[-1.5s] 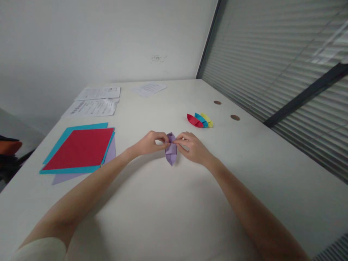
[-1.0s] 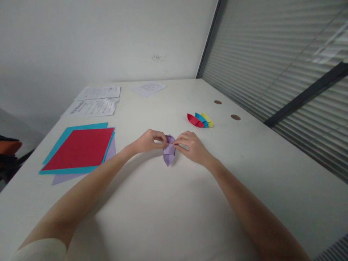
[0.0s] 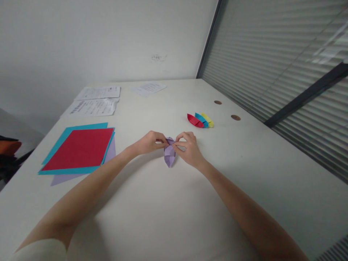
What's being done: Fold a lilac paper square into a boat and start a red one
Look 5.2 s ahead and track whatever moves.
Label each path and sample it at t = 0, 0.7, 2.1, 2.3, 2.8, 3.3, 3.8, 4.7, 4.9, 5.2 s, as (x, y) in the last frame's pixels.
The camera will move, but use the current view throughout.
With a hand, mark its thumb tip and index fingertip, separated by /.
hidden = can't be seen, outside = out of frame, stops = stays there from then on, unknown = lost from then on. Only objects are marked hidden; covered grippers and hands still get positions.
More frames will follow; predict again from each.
lilac paper boat: (170, 152) (173, 148) (172, 150) (171, 150) (172, 145) (173, 147) (171, 146) (172, 149) stops
left hand: (168, 145)/(168, 147) (169, 145)/(175, 143) (167, 145)/(169, 148) (166, 146)/(168, 147) (168, 150)/(171, 141) (169, 152)/(171, 143) (171, 153)/(169, 142) (166, 149)/(166, 149) stops
right hand: (173, 145)/(172, 148) (174, 141)/(171, 143) (172, 149)/(171, 147) (172, 150)/(171, 146) (173, 151)/(171, 139) (174, 152)/(172, 144) (175, 151)/(172, 141) (178, 149)/(175, 149) stops

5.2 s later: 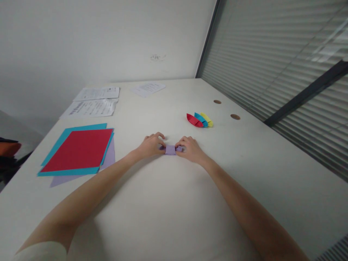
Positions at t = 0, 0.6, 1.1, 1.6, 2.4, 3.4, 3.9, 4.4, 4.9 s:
lilac paper boat: (171, 150) (171, 150) (171, 150) (170, 148) (170, 149) (171, 149) (172, 143) stops
left hand: (165, 152)/(165, 149) (165, 152)/(165, 149) (164, 152)/(165, 149) (164, 150)/(164, 149) (164, 151)/(166, 148) (164, 151)/(166, 147) (169, 142)/(168, 146) (170, 145)/(171, 144) (170, 144)/(173, 142)
right hand: (176, 152)/(175, 149) (176, 152)/(175, 149) (176, 152)/(175, 148) (176, 151)/(175, 148) (176, 151)/(175, 148) (176, 152)/(176, 148) (177, 145)/(174, 144) (176, 141)/(174, 141) (177, 142)/(175, 144)

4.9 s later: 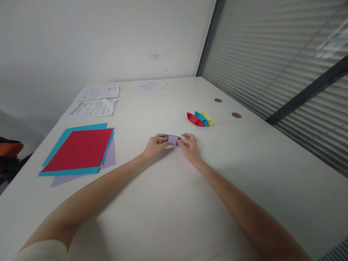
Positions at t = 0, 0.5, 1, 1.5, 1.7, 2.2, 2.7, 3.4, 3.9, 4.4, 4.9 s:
lilac paper boat: (173, 140) (173, 139) (171, 135) (171, 145) (170, 147) stops
left hand: (170, 143)/(173, 141) (170, 143)/(172, 141) (169, 137)/(169, 137) (164, 146)/(168, 146) (165, 147)/(166, 146) (164, 150)/(166, 147) (164, 151)/(165, 146) (162, 149)/(167, 145) (162, 149)/(165, 151) (164, 146)/(166, 145) (165, 150)/(165, 149)
right hand: (177, 141)/(175, 143) (178, 139)/(175, 140) (174, 144)/(172, 138) (176, 146)/(174, 146) (175, 149)/(173, 147) (175, 152)/(174, 147) (175, 152)/(174, 147) (175, 151)/(175, 148) (175, 148)/(172, 148) (176, 146)/(174, 144) (175, 149)/(174, 149)

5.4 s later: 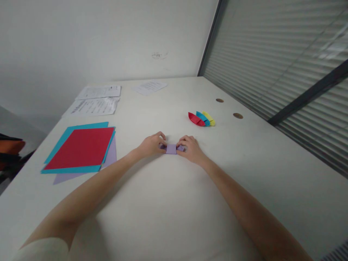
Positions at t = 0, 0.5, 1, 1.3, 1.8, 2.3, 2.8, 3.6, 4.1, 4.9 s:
lilac paper boat: (172, 149) (172, 149) (172, 149) (172, 149) (172, 150) (174, 143) (174, 143) (170, 140) (169, 139) (184, 123)
left hand: (166, 151)/(167, 149) (166, 151)/(167, 149) (165, 151)/(166, 148) (165, 152)/(166, 148) (164, 149)/(167, 150) (168, 142)/(166, 133) (176, 144)/(172, 141) (169, 133)/(167, 133) (171, 138)/(163, 128) (162, 129)/(161, 132)
right hand: (176, 151)/(176, 148) (176, 151)/(176, 148) (177, 151)/(176, 148) (177, 151)/(176, 148) (178, 147)/(176, 145) (179, 143)/(178, 142) (176, 142)/(174, 141) (177, 140)/(173, 141) (178, 142)/(177, 135) (193, 135)/(189, 134)

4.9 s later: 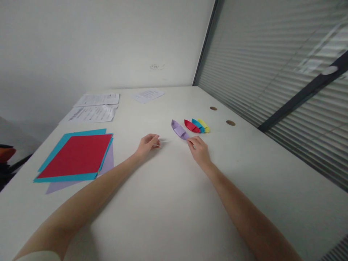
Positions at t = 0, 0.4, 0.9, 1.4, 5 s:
lilac paper boat: (179, 130) (206, 117) (211, 124) (208, 123) (208, 124)
red paper square: (77, 155) (77, 155) (77, 155) (77, 155) (114, 133)
left hand: (159, 136)/(159, 138) (161, 142)/(160, 146) (161, 144)/(160, 147) (162, 144)/(160, 147) (126, 120)/(124, 123)
right hand: (188, 141)/(184, 141) (210, 128)/(208, 127) (218, 129)/(217, 131) (215, 131)/(213, 132) (196, 138)/(191, 136)

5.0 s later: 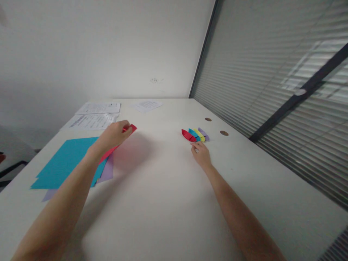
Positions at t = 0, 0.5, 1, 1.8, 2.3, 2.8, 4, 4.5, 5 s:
red paper square: (120, 141) (163, 149) (166, 160) stops
stack of turquoise and other colored paper: (71, 162) (71, 162) (71, 162) (77, 162) (84, 161) (81, 161) (90, 153) stops
left hand: (132, 130)/(130, 132) (147, 127)/(143, 132) (151, 174)/(152, 167) (48, 174)/(56, 171) (71, 170)/(68, 161) unknown
right hand: (193, 147)/(189, 144) (177, 148)/(174, 142) (172, 157)/(174, 151) (123, 185)/(125, 171) (92, 184)/(104, 157) (93, 182)/(102, 167) (117, 162)/(116, 157) (166, 158)/(165, 158) (164, 164)/(165, 157)

